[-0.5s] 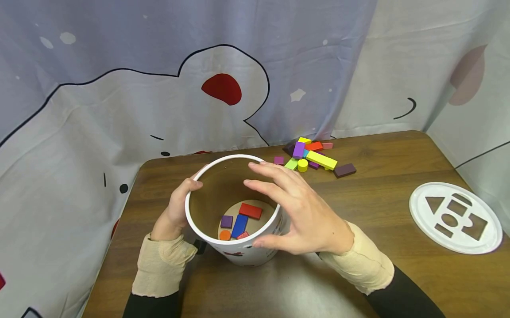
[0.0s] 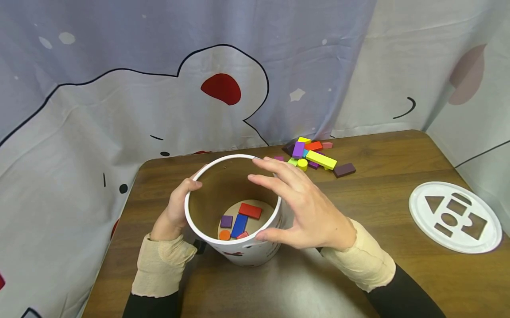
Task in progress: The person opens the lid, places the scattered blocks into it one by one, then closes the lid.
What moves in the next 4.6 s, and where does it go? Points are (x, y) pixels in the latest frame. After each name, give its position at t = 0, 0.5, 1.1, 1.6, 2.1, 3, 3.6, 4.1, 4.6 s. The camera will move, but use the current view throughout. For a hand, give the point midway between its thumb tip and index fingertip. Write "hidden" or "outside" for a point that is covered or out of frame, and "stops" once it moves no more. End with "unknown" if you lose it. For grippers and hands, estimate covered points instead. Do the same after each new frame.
dark purple flat rectangular block: (344, 170) (344, 170) hidden hidden (336, 170) (338, 172) (333, 159) (289, 154) (233, 196)
right hand: (250, 205) (270, 175) (292, 158) (320, 159) (329, 169) (336, 175) (327, 161) (283, 156) (227, 194)

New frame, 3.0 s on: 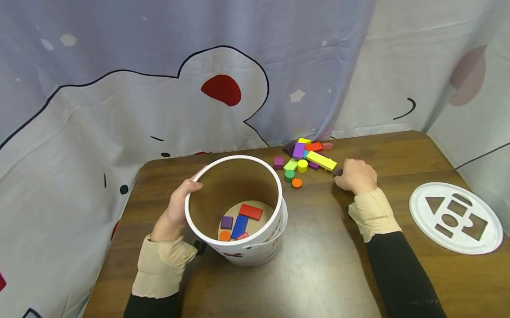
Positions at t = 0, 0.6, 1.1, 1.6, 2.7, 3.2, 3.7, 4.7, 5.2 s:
dark purple flat rectangular block: (338, 173) (333, 159) (289, 155) (233, 196) (230, 208) hidden hidden (259, 224) (259, 224)
right hand: (336, 176) (327, 162) (283, 157) (227, 195) (231, 208) (227, 211) (223, 211) (219, 186) (274, 151)

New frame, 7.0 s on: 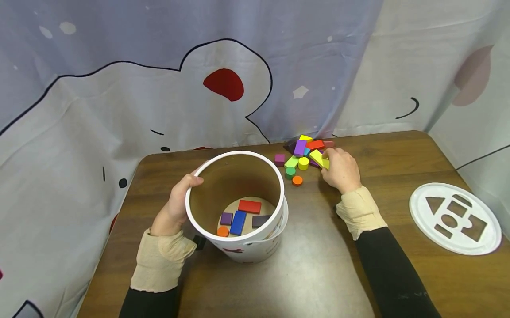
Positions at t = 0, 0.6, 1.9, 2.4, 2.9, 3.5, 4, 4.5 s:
long yellow block: (320, 159) (320, 153) (274, 160) (232, 187) (230, 202) (232, 212) (238, 231) (238, 231)
right hand: (321, 163) (318, 156) (277, 166) (237, 188) (239, 198) (241, 205) (229, 209) unknown

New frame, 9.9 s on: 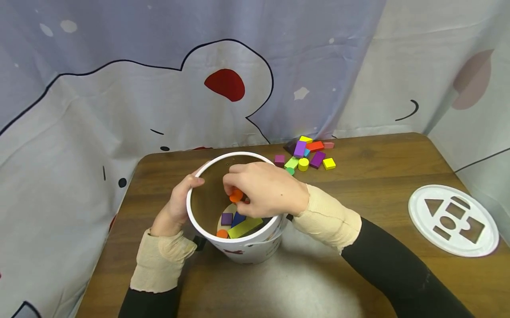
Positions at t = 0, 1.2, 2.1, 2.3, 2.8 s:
right hand: (234, 198) (229, 206) (225, 202) (223, 193) unknown

